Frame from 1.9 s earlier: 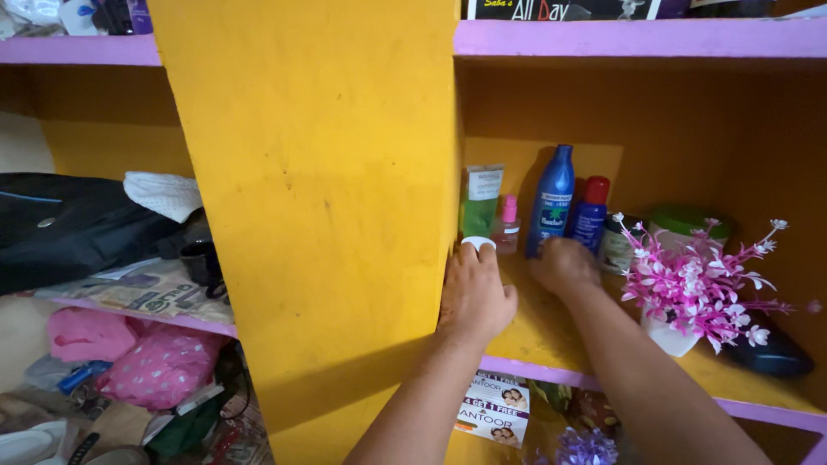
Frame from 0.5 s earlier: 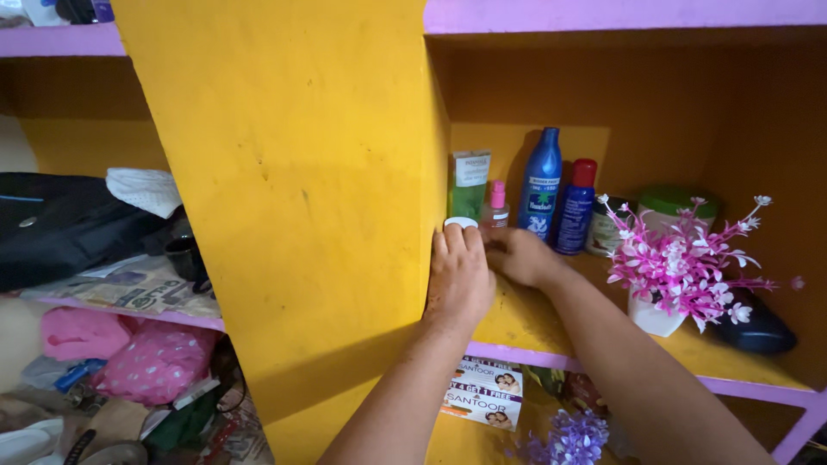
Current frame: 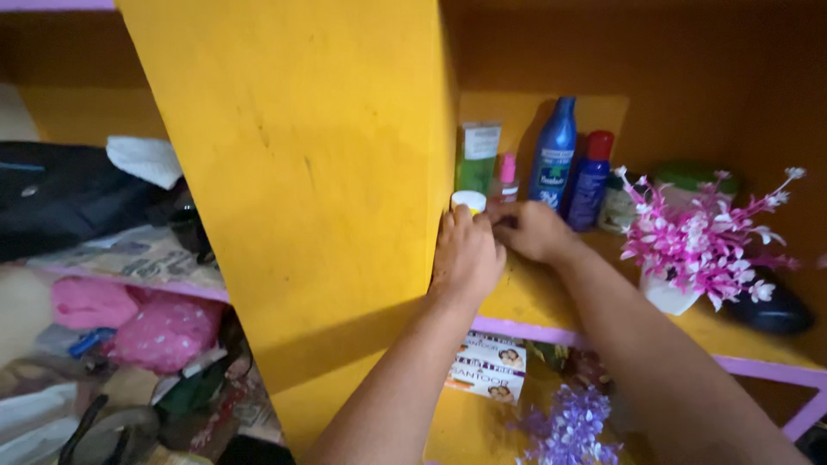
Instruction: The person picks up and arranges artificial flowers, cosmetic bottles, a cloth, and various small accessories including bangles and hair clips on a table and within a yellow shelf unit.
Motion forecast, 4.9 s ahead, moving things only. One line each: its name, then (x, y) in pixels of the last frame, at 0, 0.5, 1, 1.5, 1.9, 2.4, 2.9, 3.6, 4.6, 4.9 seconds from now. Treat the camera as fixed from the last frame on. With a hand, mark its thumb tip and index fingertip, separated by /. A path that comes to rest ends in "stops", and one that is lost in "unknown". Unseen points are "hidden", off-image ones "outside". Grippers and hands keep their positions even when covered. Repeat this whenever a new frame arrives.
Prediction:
small yellow bottle with white cap: (468, 205) (451, 215) stops
left hand: (494, 244)/(480, 226) (511, 246)/(502, 232) (332, 370)/(316, 353) outside outside outside outside outside outside outside
right hand: (495, 233)/(489, 219) (515, 197)/(513, 187) (485, 338)/(480, 332) outside outside outside outside outside outside outside

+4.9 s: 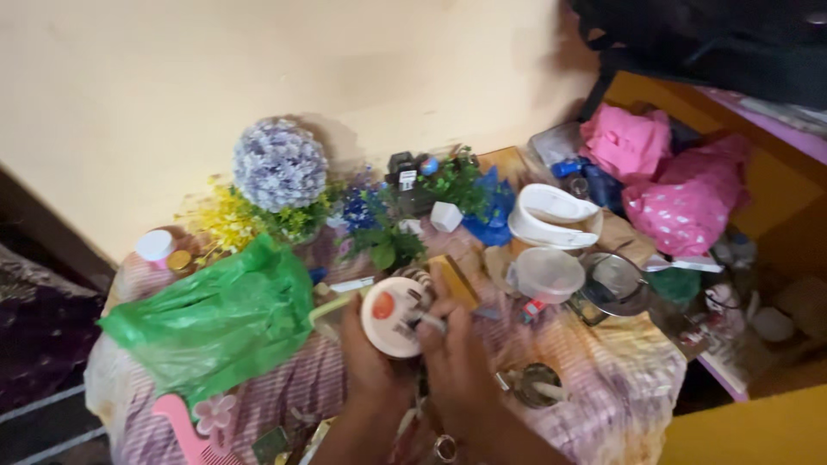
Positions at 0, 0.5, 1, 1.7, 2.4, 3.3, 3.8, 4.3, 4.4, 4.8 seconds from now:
round Lakme cream jar: (395, 318) (432, 378) (412, 298) (372, 299) (509, 311) outside outside outside outside outside
brown and white checkered cloth: (424, 304) (428, 308) (448, 340) (625, 366) stops
left hand: (353, 299)/(400, 284) (414, 323)/(448, 325) (412, 306)/(384, 270) (315, 296)/(365, 276) (430, 289)/(485, 287) outside outside outside outside outside
right hand: (426, 326)/(428, 318) (418, 303)/(418, 305) (455, 291)/(435, 289) (445, 276)/(459, 251) (495, 353)/(527, 277) outside outside outside outside outside

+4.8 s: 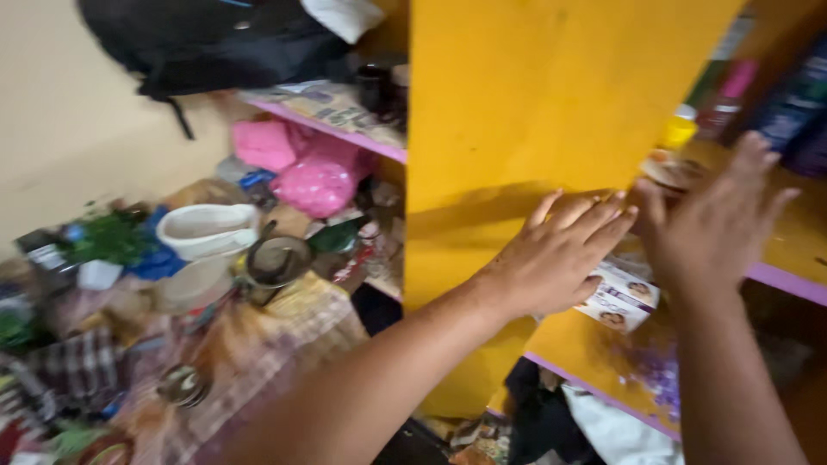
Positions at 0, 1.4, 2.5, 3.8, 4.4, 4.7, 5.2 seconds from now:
brown and white checkered cloth: (71, 366) (71, 366) (95, 350) outside outside outside outside
left hand: (598, 283)/(628, 208) (145, 374)/(106, 339) (44, 443)/(11, 429) outside (35, 417)/(24, 401) outside outside/(12, 372)
right hand: (642, 180)/(746, 135) (218, 335)/(226, 285) (185, 313)/(203, 292) (43, 349)/(23, 332) outside (19, 393)/outside outside

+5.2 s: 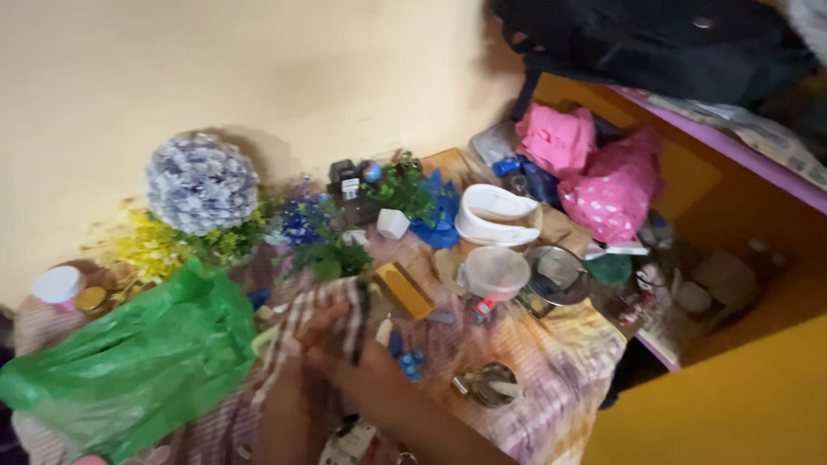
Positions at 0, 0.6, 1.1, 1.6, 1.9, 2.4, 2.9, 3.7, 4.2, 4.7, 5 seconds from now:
brown and white checkered cloth: (317, 329) (312, 349) (313, 341) (303, 332) (285, 345) (276, 328) (315, 331) (267, 328) (309, 334) stops
left hand: (299, 337)/(338, 318) (276, 344)/(272, 344) (246, 332)/(247, 331) (251, 321)/(281, 309) (223, 332)/(255, 311) (270, 329)/(266, 326) (248, 312)/(268, 306) (273, 293)/(289, 333) (238, 302)/(248, 315) (251, 319)/(255, 318) (272, 324)/(261, 336)
right hand: (313, 351)/(319, 330) (349, 310)/(346, 302) (367, 295)/(353, 293) (306, 388)/(297, 340) (312, 348)/(300, 328) (303, 367)/(321, 301) (280, 381)/(312, 334) (324, 405)/(311, 308) (429, 281)/(423, 285) (580, 268)/(582, 254) (562, 285)/(574, 264)

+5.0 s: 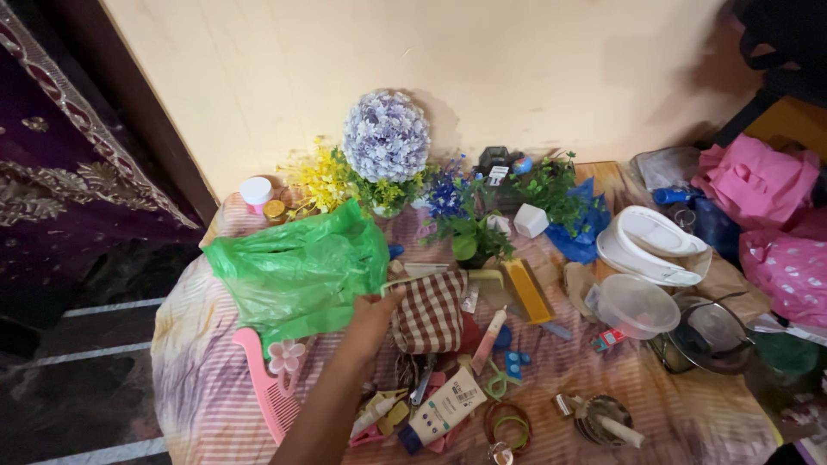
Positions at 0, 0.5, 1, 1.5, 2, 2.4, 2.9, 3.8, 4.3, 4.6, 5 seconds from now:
brown and white checkered cloth: (430, 311) (440, 312) (459, 321) (484, 320) (492, 313) (674, 283) (625, 297) (448, 285) (477, 294) (513, 283) (463, 327)
clear round plastic container: (637, 306) (637, 306) (637, 306) (637, 306) (637, 306) (637, 306) (606, 319) (432, 313) (476, 329) (450, 295) (405, 273)
left hand: (398, 289)/(381, 297) (421, 293)/(407, 296) (435, 301)/(406, 275) (424, 304)/(427, 299) (460, 301)/(478, 304) (425, 298)/(443, 302) (409, 301)/(426, 308) (391, 277)/(441, 271) (445, 280)/(482, 286) (396, 270)/(454, 260) (432, 289)/(379, 243)
right hand: (733, 366)/(757, 346) (487, 367)/(497, 317) (505, 298)/(500, 291) (533, 305)/(529, 292) (487, 334)/(496, 290) (668, 307)/(687, 274) (630, 324)/(646, 291) (451, 323)/(455, 265) (476, 276)/(472, 251) (518, 261)/(497, 267) (484, 290)/(456, 300)

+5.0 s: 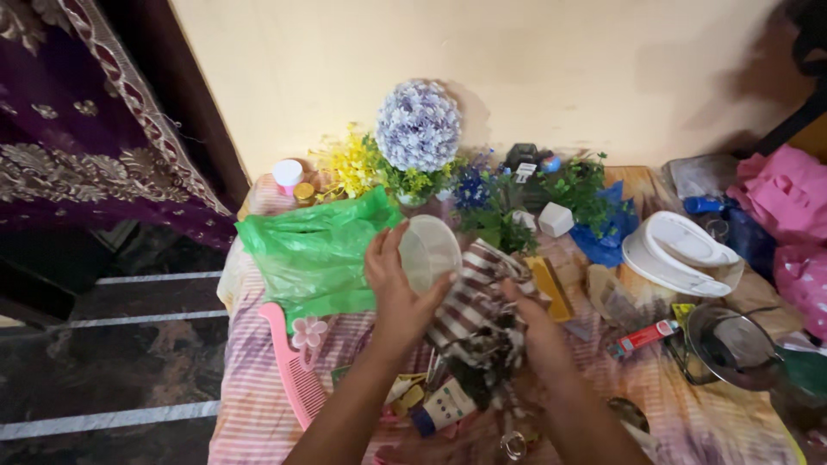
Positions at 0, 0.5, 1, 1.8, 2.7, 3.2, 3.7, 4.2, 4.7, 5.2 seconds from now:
brown and white checkered cloth: (482, 314) (645, 259) (597, 312) stops
clear round plastic container: (428, 254) (419, 276) (461, 284) (456, 294) (469, 294) (469, 294) (457, 307) (444, 318) (451, 318) (456, 317)
left hand: (452, 275)/(403, 224) (394, 266)/(404, 247) (421, 266)/(462, 258) (457, 322)/(418, 257) (462, 316)/(438, 266) (466, 328)/(440, 266) (466, 346)/(442, 276) (458, 356)/(416, 283) (466, 365)/(438, 290) (468, 363)/(441, 284)
right hand: (505, 279)/(476, 288) (631, 260)/(636, 253) (471, 313)/(489, 255) (457, 323)/(451, 305) (471, 332)/(459, 308) (472, 329)/(460, 308) (458, 348)/(456, 327) (447, 363)/(444, 351) (452, 364)/(449, 353) (452, 357)/(451, 349)

